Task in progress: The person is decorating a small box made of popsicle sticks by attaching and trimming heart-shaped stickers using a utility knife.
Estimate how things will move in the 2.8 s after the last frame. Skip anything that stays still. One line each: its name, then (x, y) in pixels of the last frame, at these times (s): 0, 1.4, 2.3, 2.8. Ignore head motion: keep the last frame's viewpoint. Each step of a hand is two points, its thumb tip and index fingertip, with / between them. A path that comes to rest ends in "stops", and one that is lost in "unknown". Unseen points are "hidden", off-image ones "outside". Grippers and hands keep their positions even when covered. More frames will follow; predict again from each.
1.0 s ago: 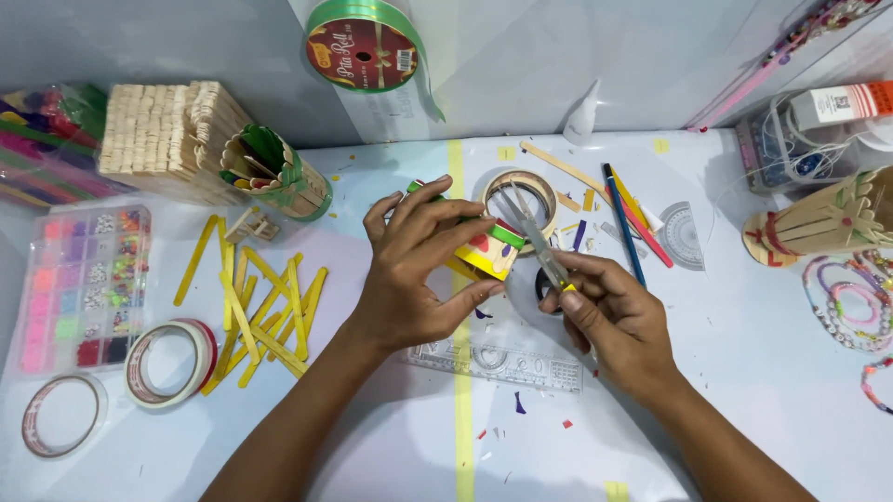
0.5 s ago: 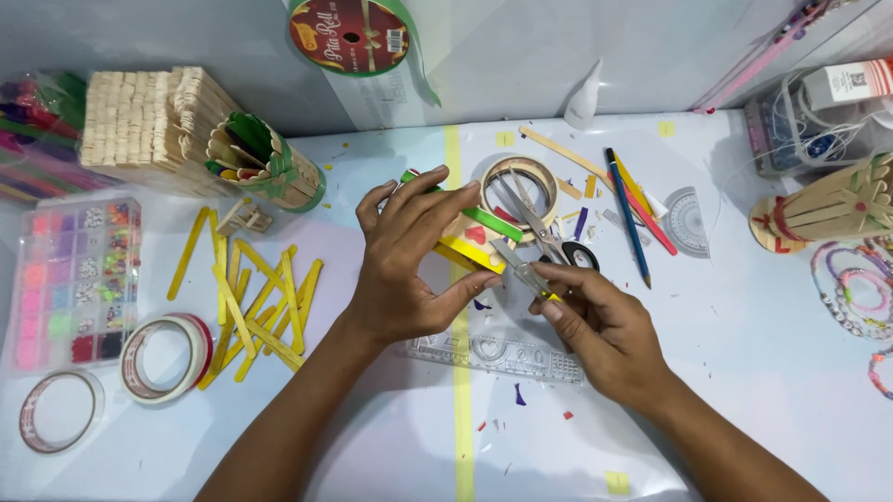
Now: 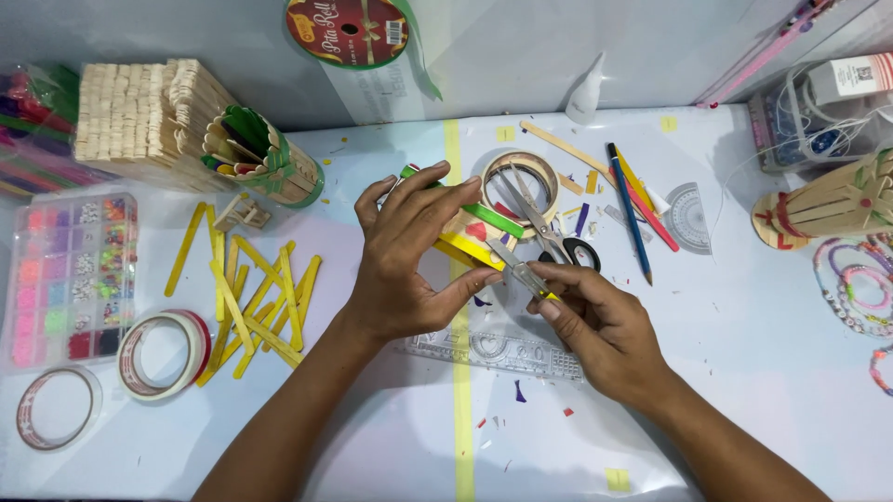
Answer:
small popsicle-stick box with hearts: (465, 223) (462, 221) (454, 231) (445, 251)
yellow and clear utility knife: (541, 290) (544, 293) (564, 266) (564, 266)
left hand: (501, 273)/(478, 186) (493, 265)/(473, 179) (480, 261)/(482, 212) (465, 261)/(456, 218)
right hand: (546, 302)/(534, 262) (552, 310)/(538, 274) (573, 284)/(563, 246) (572, 282)/(560, 247)

